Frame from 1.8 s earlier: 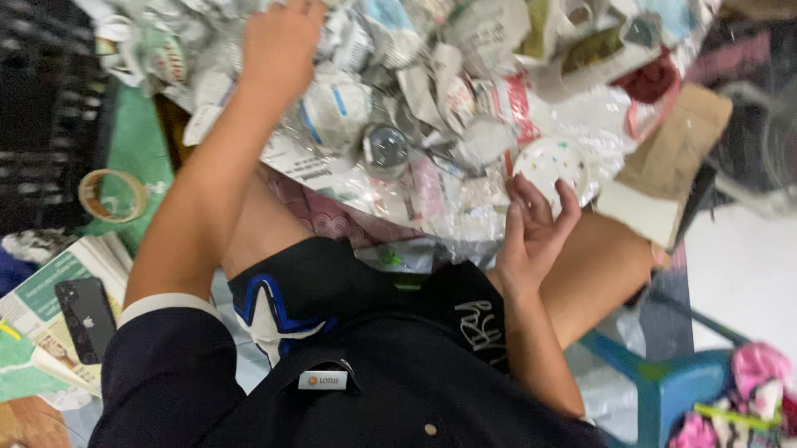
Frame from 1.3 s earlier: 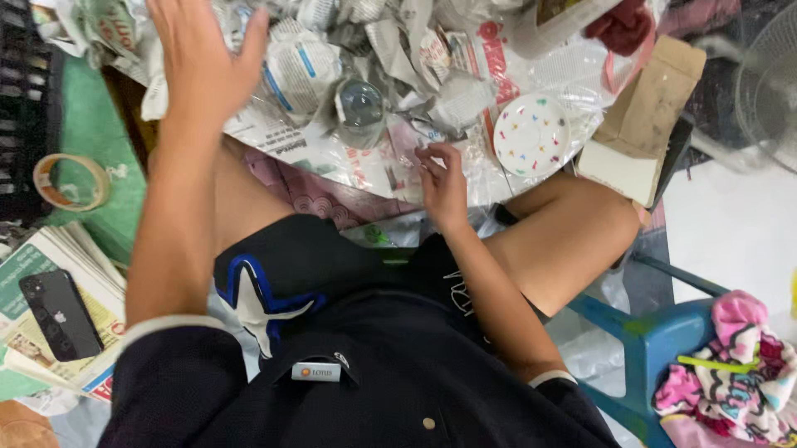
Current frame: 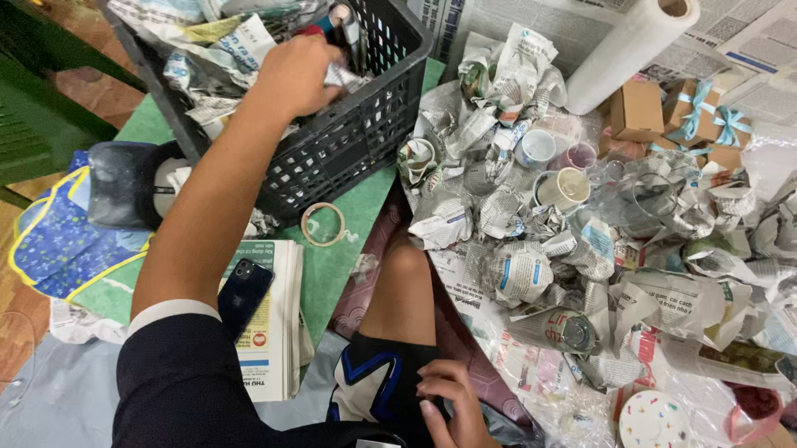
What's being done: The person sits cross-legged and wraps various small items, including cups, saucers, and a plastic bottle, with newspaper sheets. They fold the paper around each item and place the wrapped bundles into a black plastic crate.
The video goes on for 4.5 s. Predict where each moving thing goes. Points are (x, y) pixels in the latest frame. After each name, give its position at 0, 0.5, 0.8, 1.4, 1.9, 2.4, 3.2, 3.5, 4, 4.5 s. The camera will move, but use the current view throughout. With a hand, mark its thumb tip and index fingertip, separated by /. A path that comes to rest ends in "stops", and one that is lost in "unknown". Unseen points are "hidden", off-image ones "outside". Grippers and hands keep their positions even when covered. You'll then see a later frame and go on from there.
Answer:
newspaper sheet with blue headline: hidden hidden hidden hidden hidden hidden hidden hidden (523, 361) (531, 428)
crumpled newspaper piece: (342, 81) (349, 75) (448, 250) hidden hidden hidden hidden hidden hidden hidden
left hand: (335, 92)/(336, 63) (334, 56)/(330, 47) (433, 241)/(435, 220) (377, 59)/(383, 49) (362, 92)/(368, 79) (364, 89)/(377, 76) (366, 86)/(373, 77) (363, 60)/(367, 48) (498, 330)/(506, 341) outside/(537, 440)
right hand: (427, 399)/(428, 384) (434, 386)/(433, 366) (477, 355)/(477, 321) (452, 371)/(454, 341) (445, 364)/(448, 337) (440, 356)/(440, 332) (428, 352)/(425, 335) (434, 362)/(433, 342) (551, 412)/(547, 362) (541, 447)/(540, 444)

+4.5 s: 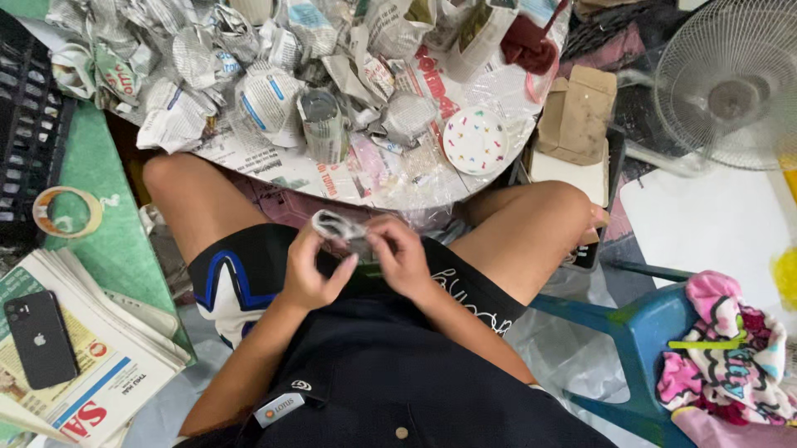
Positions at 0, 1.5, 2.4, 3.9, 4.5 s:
newspaper sheet with blue headline: (341, 233) (364, 251) (412, 253) (492, 281) (492, 275)
left hand: (355, 260)/(341, 237) (347, 239)/(336, 215) (398, 264)/(382, 261) (506, 286)/(508, 264) (498, 260)/(496, 260)
right hand: (370, 239)/(368, 238) (385, 244)/(382, 244) (446, 291)/(450, 269) (510, 299)/(503, 290) (501, 298)/(510, 295)

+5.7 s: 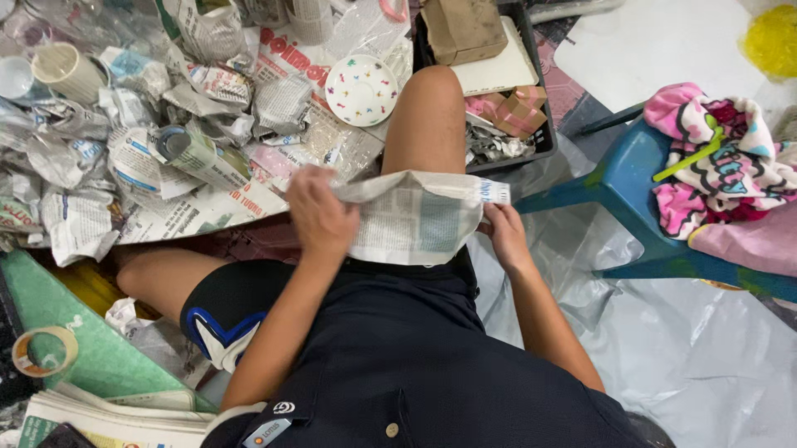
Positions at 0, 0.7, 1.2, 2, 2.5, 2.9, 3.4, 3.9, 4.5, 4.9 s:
white saucer with colorful pattern: (361, 90) (361, 90) (371, 102) (423, 196) (418, 204) (427, 204) (432, 234) (408, 243) (424, 246) hidden
newspaper sheet with blue headline: (413, 218) (420, 226) (424, 231) (383, 198) (372, 216) (407, 189) (422, 200) (419, 221) (437, 226) (423, 226)
left hand: (358, 196)/(335, 181) (434, 201)/(435, 169) (431, 210)/(442, 190) (456, 220)/(463, 192) (349, 190)/(344, 178) (411, 241)/(421, 211) (418, 248)/(424, 226) (425, 192)/(423, 156) (428, 219)/(427, 195) (409, 221)/(423, 192)
right hand: (491, 204)/(480, 204) (516, 111)/(510, 103) (397, 98)/(406, 83) (463, 170)/(460, 152) (452, 180)/(445, 162) (459, 180)/(467, 156) (450, 223)/(438, 205) (430, 252)/(418, 218) (477, 244)/(474, 242) (428, 253)/(428, 212)

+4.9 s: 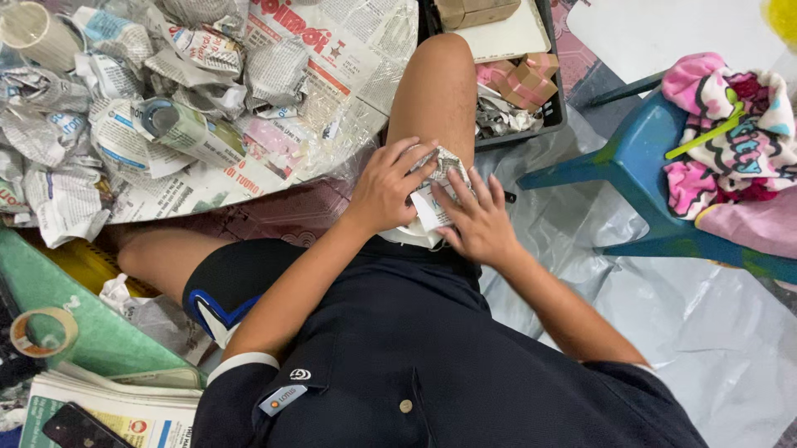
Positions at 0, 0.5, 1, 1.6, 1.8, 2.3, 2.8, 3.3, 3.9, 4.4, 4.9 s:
newspaper sheet with blue headline: (431, 199) (416, 191) (412, 196) (416, 187) (418, 189) (420, 191) (402, 169) (362, 36) (362, 29) (348, 43) (348, 43)
left hand: (416, 194)/(432, 162) (384, 192)/(388, 170) (374, 202)/(385, 212) (395, 239)/(424, 213) (409, 235)/(420, 219) (431, 199)/(423, 201) (372, 164)/(387, 169) (357, 73)/(323, 50) (383, 112)/(353, 64) (298, 204)/(305, 178) outside
right hand: (434, 228)/(436, 185) (435, 217)/(415, 176) (433, 214)/(415, 171) (436, 210)/(417, 167) (438, 205)/(417, 168) (459, 231)/(432, 187) (424, 179)/(431, 159) outside/(363, 28) outside/(394, 6) outside (173, 244)/(140, 207)

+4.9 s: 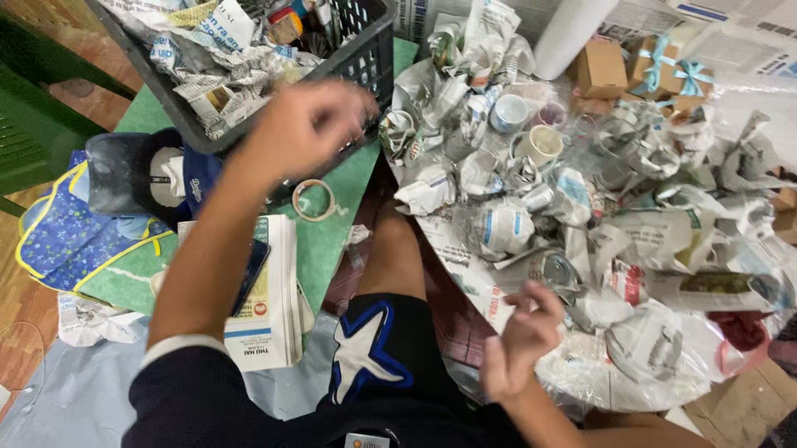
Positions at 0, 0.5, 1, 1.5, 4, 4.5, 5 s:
small folded newspaper piece: hidden hidden (294, 11) (475, 312) hidden hidden hidden
newspaper sheet with red masthead and photos: hidden hidden hidden hidden hidden (489, 302) (526, 370)
left hand: (351, 116)/(358, 116) (331, 61)/(341, 57) (308, 35)/(301, 1) (448, 331)/(492, 341) unknown
right hand: (490, 334)/(524, 314) (402, 308)/(418, 273) (413, 306)/(425, 274) (509, 319)/(503, 287) (390, 296)/(389, 274) (486, 329)/(508, 303) (529, 396)/(522, 348)

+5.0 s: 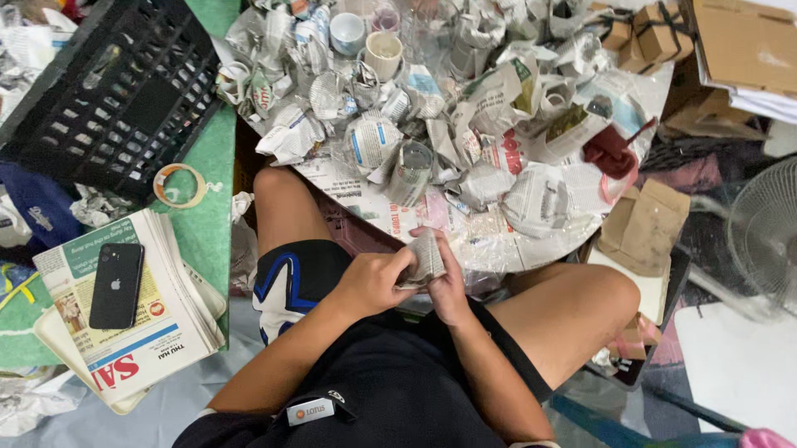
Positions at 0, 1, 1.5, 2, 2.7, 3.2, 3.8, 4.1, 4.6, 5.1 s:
newspaper sheet with red masthead and photos: (423, 259) (399, 250) (393, 247) (399, 260) (366, 281) (363, 261) (365, 259) (372, 264) (328, 252) (294, 272)
left hand: (421, 288)/(411, 260) (405, 272)/(384, 254) (367, 237)/(355, 214) (392, 270)/(403, 249) (326, 220)/(318, 216) (384, 263)/(379, 289) (382, 274)/(382, 283) (387, 279)/(380, 280) (272, 276)/(281, 271) (303, 286)/(287, 257)
right hand: (426, 276)/(418, 243) (412, 253)/(416, 258) (430, 246)/(425, 245) (401, 265)/(411, 256) (432, 259)/(415, 251) (389, 322)/(409, 294) (373, 325)/(403, 298) (394, 268)/(401, 280) (394, 250)/(396, 264) (369, 270)/(380, 278)

